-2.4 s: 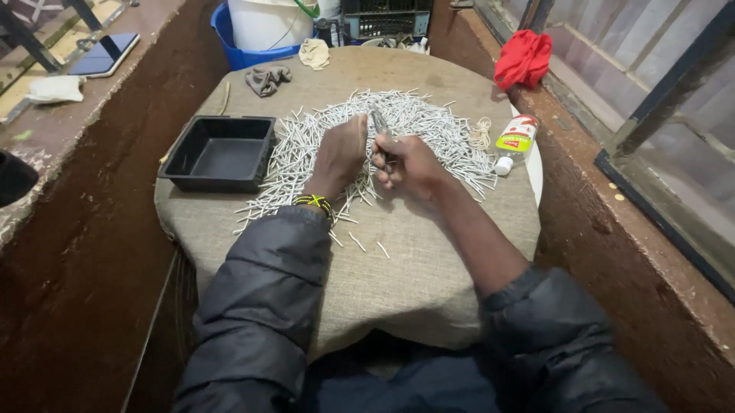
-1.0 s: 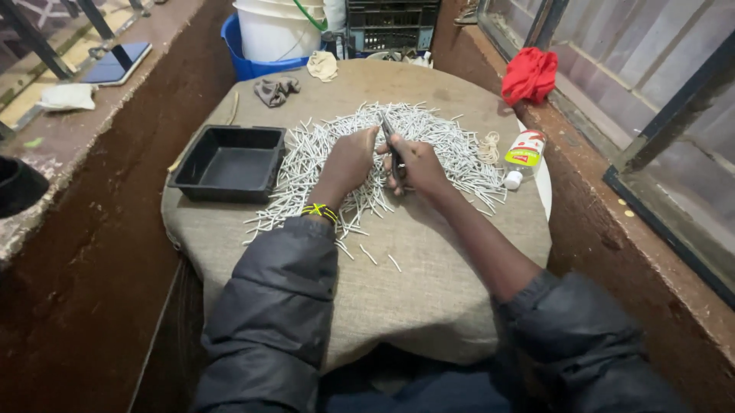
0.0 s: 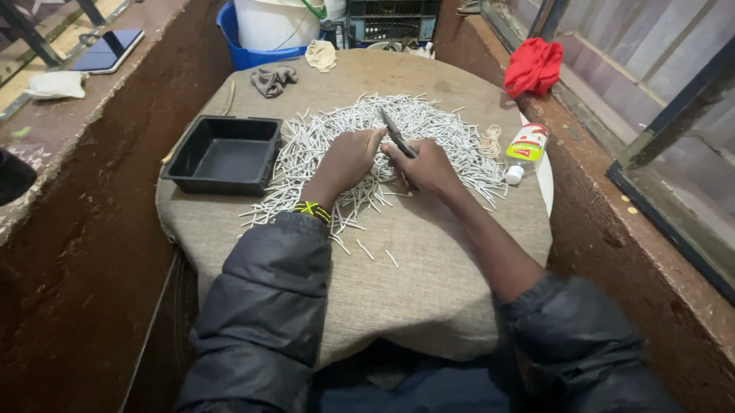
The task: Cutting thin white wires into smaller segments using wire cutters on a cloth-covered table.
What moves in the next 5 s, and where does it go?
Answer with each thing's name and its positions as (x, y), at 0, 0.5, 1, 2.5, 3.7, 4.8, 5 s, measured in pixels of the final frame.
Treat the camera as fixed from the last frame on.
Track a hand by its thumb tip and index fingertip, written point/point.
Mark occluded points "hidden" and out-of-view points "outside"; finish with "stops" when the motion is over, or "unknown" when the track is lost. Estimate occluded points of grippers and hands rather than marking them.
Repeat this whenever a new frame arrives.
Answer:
dark metal wire cutters: (394, 133) (397, 126) (394, 130) (387, 143) (384, 140) (404, 127) (411, 126)
thin white wire: (385, 133) (384, 123) (386, 128) (364, 121) (364, 117) (383, 132) (386, 133)
left hand: (384, 122)/(379, 149) (383, 119)/(377, 153) (383, 125)/(374, 158) (363, 119)/(346, 149) (359, 114)/(352, 148) (379, 125)/(362, 154) (382, 124)/(367, 158)
right hand: (380, 151)/(392, 171) (410, 141)/(411, 151) (400, 157)/(406, 167) (383, 156)/(375, 164) (383, 155)/(372, 154) (390, 138)/(392, 160) (398, 135)/(404, 152)

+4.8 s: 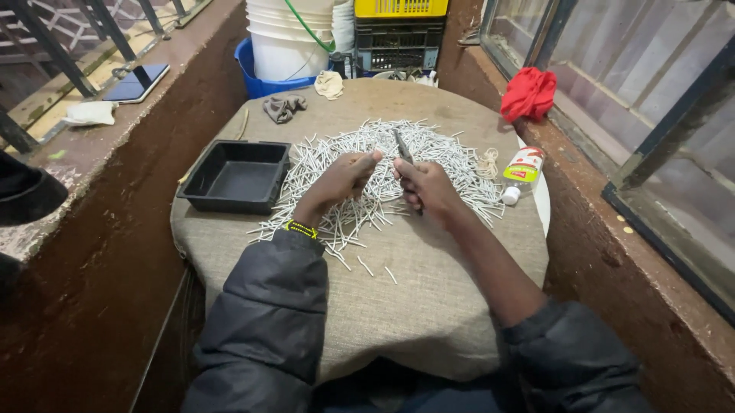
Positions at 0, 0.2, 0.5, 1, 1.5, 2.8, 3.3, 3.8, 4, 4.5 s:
dark metal wire cutters: (404, 151) (412, 151) (435, 127) (414, 152) (400, 155) (389, 160) (392, 161) (413, 152) (413, 150) (418, 153)
thin white wire: (385, 156) (388, 157) (417, 141) (386, 153) (381, 146) (373, 155) hidden hidden hidden hidden
left hand: (381, 150)/(365, 176) (384, 149)/(370, 180) (414, 135)/(414, 172) (383, 145)/(374, 170) (375, 139)/(371, 173) (384, 161)/(371, 159) (342, 144)/(337, 144) (297, 187)/(316, 179) (302, 179)/(316, 163) (304, 137)/(301, 127)
right hand: (391, 162)/(393, 182) (399, 158)/(405, 174) (435, 133)/(440, 141) (401, 160)/(411, 173) (392, 158)/(394, 172) (376, 164)/(380, 183) (381, 167)/(390, 193) (398, 154)/(401, 181) (400, 156)/(397, 178) (404, 160)/(401, 176)

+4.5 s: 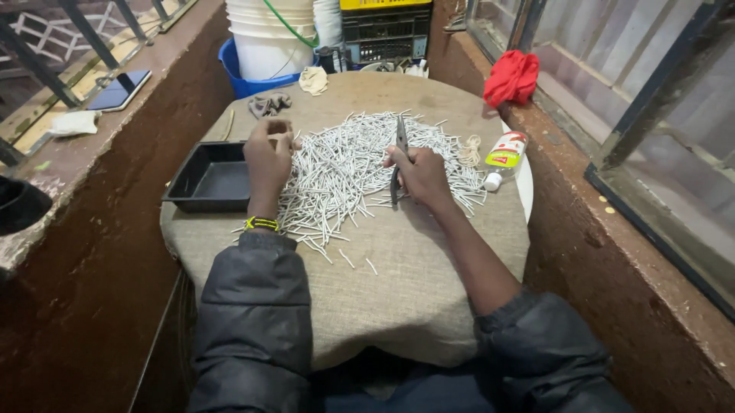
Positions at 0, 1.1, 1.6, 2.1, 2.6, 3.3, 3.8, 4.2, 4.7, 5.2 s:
dark metal wire cutters: (402, 142) (391, 158) (393, 156) (392, 156) (390, 158) (386, 159) (380, 152) (382, 148) (390, 142) (405, 143)
small bunch of white wires: hidden hidden (317, 116) (315, 115) (305, 114) (352, 137) (324, 97) (351, 110) (381, 129) (386, 144)
left hand: (288, 133)/(285, 123) (352, 164)/(335, 152) (321, 126)/(316, 115) (316, 117)/(302, 100) (312, 121)/(298, 104) (352, 143)/(353, 153) (327, 103)/(317, 87) (369, 114)/(357, 107) (388, 132)/(384, 127) (384, 143)/(389, 148)
right hand: (388, 150)/(387, 167) (376, 170)/(382, 185) (377, 168)/(383, 185) (371, 170)/(384, 190) (372, 171)/(385, 192) (374, 164)/(383, 186) (379, 165)/(377, 176) (379, 159)/(376, 174) (386, 146)/(375, 148) (385, 158)/(394, 171)

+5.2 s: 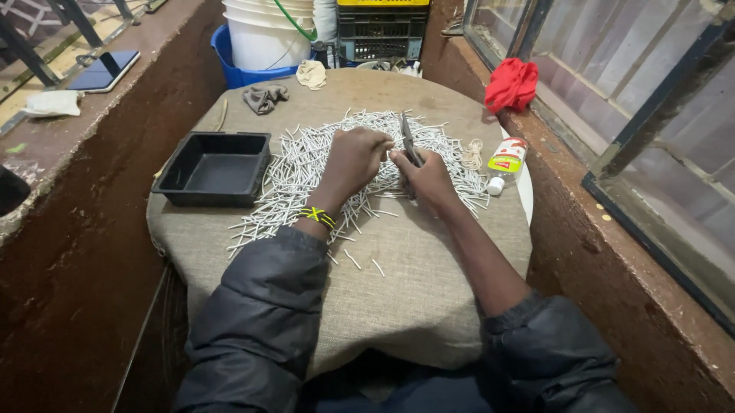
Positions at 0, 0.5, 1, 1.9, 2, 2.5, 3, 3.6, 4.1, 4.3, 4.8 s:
dark metal wire cutters: (409, 142) (405, 135) (405, 128) (388, 133) (384, 137) (357, 154) (393, 131) (407, 129) (387, 143) (386, 146) (342, 182)
small bunch of white wires: (390, 142) (387, 137) (387, 136) (370, 137) (365, 139) hidden hidden hidden hidden hidden hidden
long white wire: hidden hidden hidden hidden hidden hidden hidden hidden (331, 100) (339, 90) (307, 72)
left hand: (389, 141)/(392, 146) (384, 133)/(389, 140) (380, 125)/(389, 132) (367, 131)/(373, 135) (361, 135)/(367, 140) (305, 162)/(308, 178) (327, 150)/(340, 150) (309, 138)/(325, 140) (306, 94)/(319, 88) (295, 90)/(305, 85) (264, 84)/(268, 79)
right hand: (388, 156)/(396, 170) (387, 148)/(389, 171) (391, 146)/(397, 163) (378, 149)/(376, 163) (379, 158)/(372, 161) (366, 170)/(361, 169) (378, 139)/(377, 153) (393, 136)/(384, 152) (378, 153)/(371, 169) (374, 158)/(379, 181) (359, 189)/(352, 192)

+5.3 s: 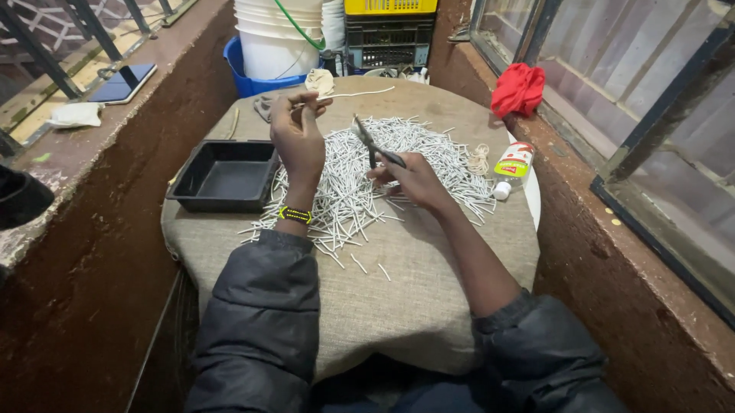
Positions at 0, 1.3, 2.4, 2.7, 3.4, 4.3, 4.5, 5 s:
dark metal wire cutters: (370, 142) (393, 147) (397, 138) (397, 140) (404, 139) (433, 133) (430, 144) (431, 125)
long white wire: (351, 94) (386, 137) (371, 133) (386, 152) (397, 147) (399, 137) (394, 147) (385, 130)
left hand: (307, 99)/(314, 96) (356, 122)/(363, 118) (348, 125)/(354, 122) (382, 153)/(381, 142) (386, 152)/(391, 151) (413, 148)/(401, 154) (410, 155)/(397, 160) (422, 147)/(400, 149)
right hand: (379, 159)/(371, 161) (400, 135)/(378, 141) (391, 150)/(384, 147) (386, 165)/(387, 160) (397, 157)/(397, 176) (415, 129)/(406, 144) (414, 131)/(402, 144) (421, 125)/(405, 137)

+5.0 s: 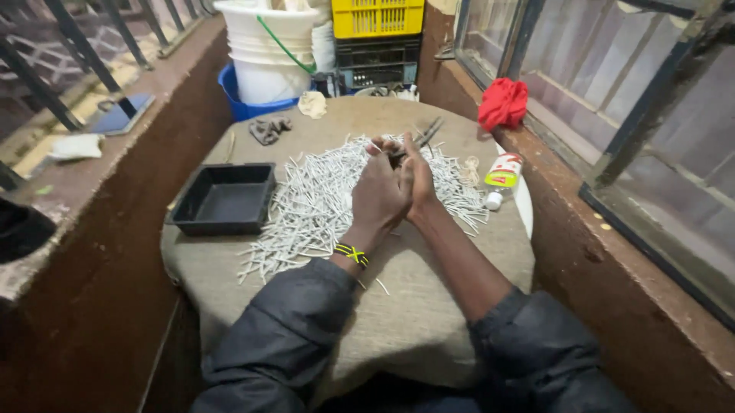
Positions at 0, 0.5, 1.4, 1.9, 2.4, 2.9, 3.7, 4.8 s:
dark metal wire cutters: (421, 140) (418, 149) (432, 157) (403, 143) (381, 152) (401, 146) (373, 157) (397, 150)
left hand: (413, 161)/(392, 164) (388, 164)/(382, 180) (373, 151)/(370, 151) (399, 162)/(392, 158) (397, 151)/(399, 157) (363, 147)/(358, 130) (369, 173)/(368, 165) (366, 158)/(362, 151)
right hand: (411, 140)/(397, 152) (405, 142)/(388, 152) (406, 142)/(395, 153) (379, 170)/(380, 181) (382, 165)/(386, 172) (379, 155)/(383, 167) (372, 170)/(384, 188) (379, 163)/(386, 182)

